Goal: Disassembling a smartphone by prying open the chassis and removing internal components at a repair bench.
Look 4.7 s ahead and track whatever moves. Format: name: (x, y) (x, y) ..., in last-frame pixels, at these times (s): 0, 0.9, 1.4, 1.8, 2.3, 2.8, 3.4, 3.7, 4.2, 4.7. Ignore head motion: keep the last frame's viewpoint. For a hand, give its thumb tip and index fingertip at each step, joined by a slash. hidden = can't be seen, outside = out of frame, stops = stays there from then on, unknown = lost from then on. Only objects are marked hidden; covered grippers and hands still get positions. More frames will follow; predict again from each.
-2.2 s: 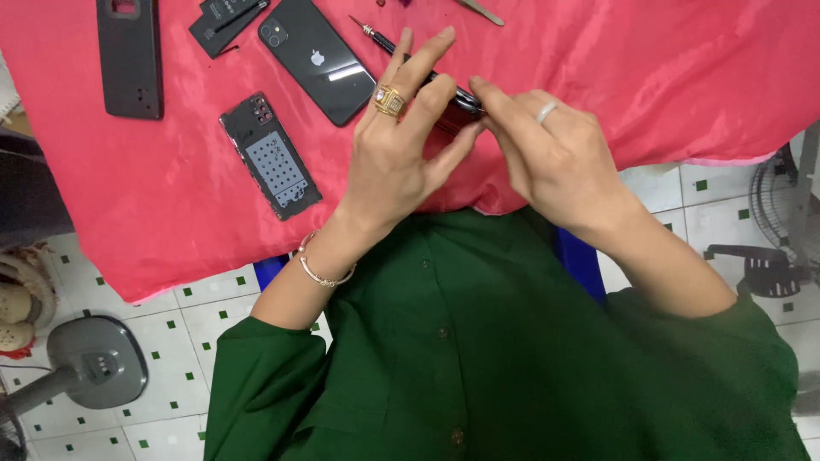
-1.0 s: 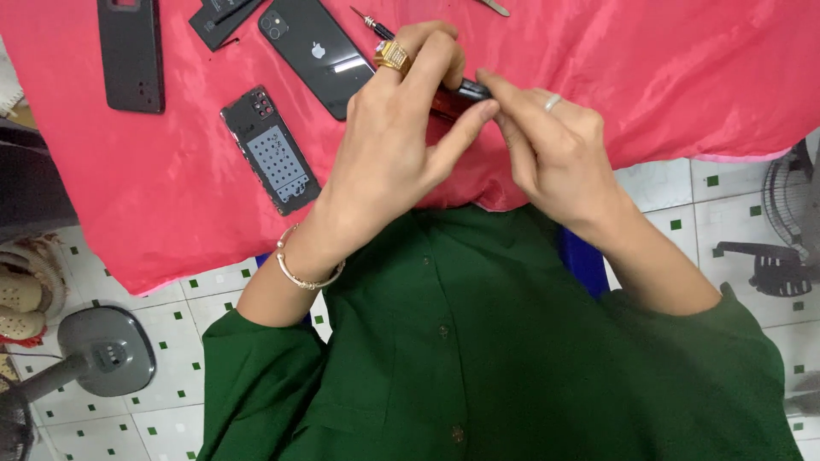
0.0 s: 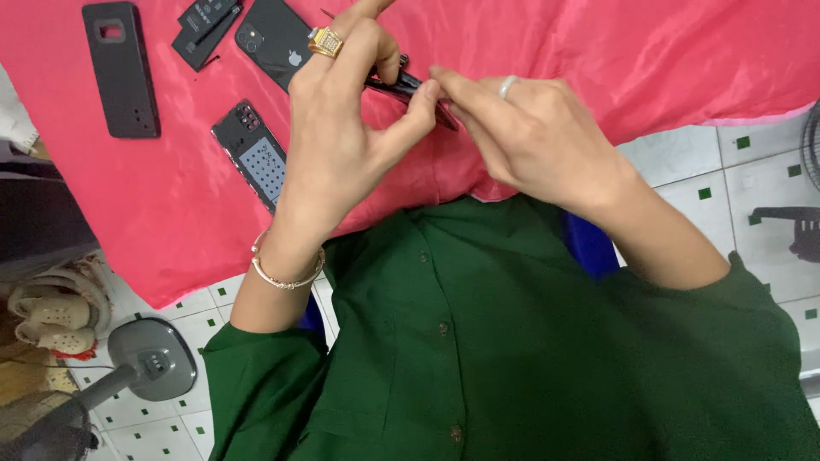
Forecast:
opened black A51 phone chassis: (407, 90) (358, 94) (353, 100) (358, 85) (347, 61) (353, 64) (352, 66) (343, 65) (337, 80) (329, 88)
copper-backed phone screen panel: hidden hidden hidden hidden (355, 11) (361, 15) (361, 16) (354, 27) (342, 41) (329, 56)
black-handled metal pry blade: hidden (427, 38) (395, 54) (406, 50) (406, 23) (404, 25) (404, 30) (400, 42) (398, 58) (397, 8)
left hand: (430, 76)/(386, 86) (366, 14)/(314, 39) (337, 21)/(294, 74) (324, 50)/(308, 46) (300, 31)/(292, 24) (317, 56)/(300, 26) (318, 48)/(304, 20) (308, 49)/(296, 32) (317, 65)/(284, 76) (288, 88)/(279, 82)
right hand: (462, 104)/(440, 70) (385, 37)/(383, 55) (366, 74)/(354, 37) (371, 55)/(372, 52) (377, 36)/(382, 28) (378, 35)/(381, 29) (378, 41)/(380, 35) (372, 59)/(364, 24) (363, 68)/(354, 30) (364, 30)/(389, 28)

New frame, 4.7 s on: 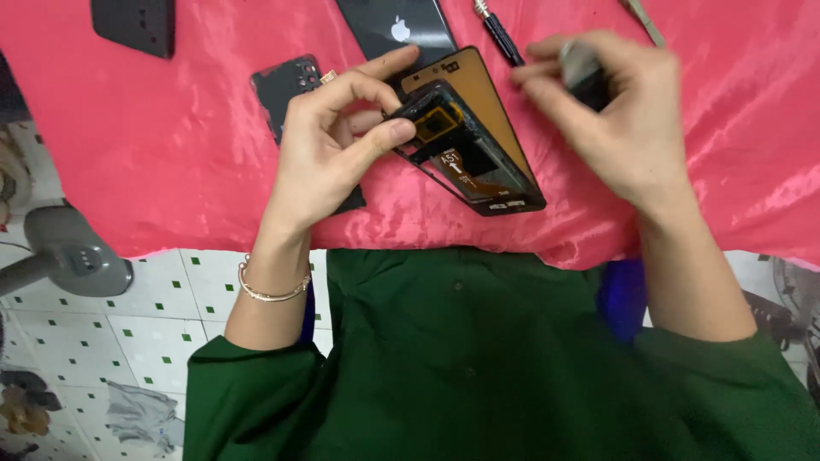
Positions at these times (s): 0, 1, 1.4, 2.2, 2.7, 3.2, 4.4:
opened black A51 phone chassis: (464, 149) (501, 287) (489, 337) (386, 171) (305, 26) outside (335, 6)
copper-backed phone screen panel: (480, 109) (546, 204) (548, 273) (416, 100) outside outside outside
black-handled metal pry blade: (586, 77) (654, 309) (656, 371) (569, 96) (544, 45) outside outside
black precision screwdriver: (497, 33) (497, 33) (497, 33) (497, 33) (493, 39) (523, 57) (431, 17)
left hand: (410, 127)/(401, 116) (418, 268)/(406, 237) (408, 338)/(389, 307) (336, 138)/(292, 107) outside outside (336, 35)/outside
right hand: (526, 78)/(567, 100) (548, 298)/(554, 249) (550, 343)/(561, 304) (551, 119)/(572, 53) (483, 52)/(522, 39) (530, 54)/(521, 4) (480, 59)/(445, 22)

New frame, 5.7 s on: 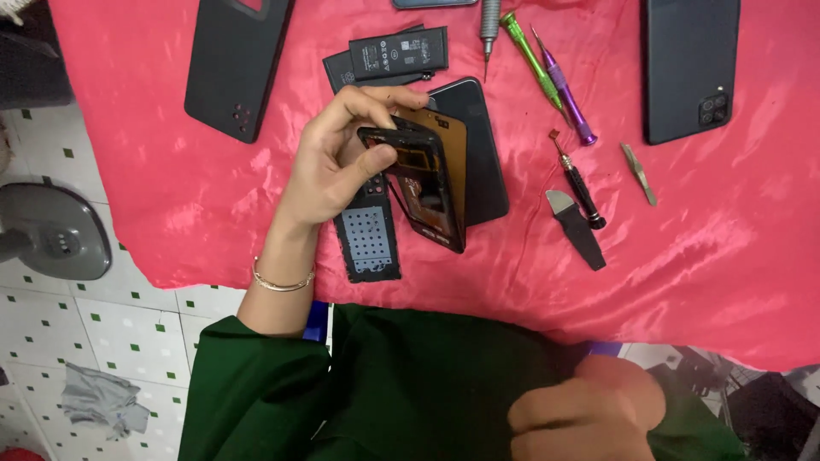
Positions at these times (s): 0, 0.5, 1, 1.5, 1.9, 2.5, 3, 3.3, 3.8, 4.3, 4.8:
opened black A51 phone chassis: (418, 183) (425, 171) (422, 176) (423, 179) (432, 189) (449, 197) (460, 193) (462, 189) (447, 167) (447, 174) (431, 207)
copper-backed phone screen panel: (451, 160) (461, 136) (449, 119) (445, 121) (449, 127) (460, 138) (465, 146) (476, 150) (479, 148) (493, 154) (484, 182)
small black SIM tray: hidden hidden hidden hidden hidden hidden hidden (491, 192) (538, 180) (612, 107) (612, 112)
left hand: (394, 147)/(390, 130) (410, 152)/(400, 131) (425, 156)/(415, 139) (426, 159)/(417, 138) (431, 169)/(424, 145) (470, 194)/(460, 139) (474, 207)/(469, 162) (468, 201)/(466, 158) (455, 181)/(440, 129) (466, 185)/(448, 136) (458, 216)/(431, 166)
right hand: outside (499, 150)/(501, 128) (477, 158)/(471, 122) (470, 163)/(468, 122) (486, 176)/(476, 140) (488, 185)/(481, 145) (494, 197)/(487, 165) (512, 203)/(501, 171) (544, 196)/(543, 162) (634, 130)/(626, 116) (493, 205)/(486, 198)

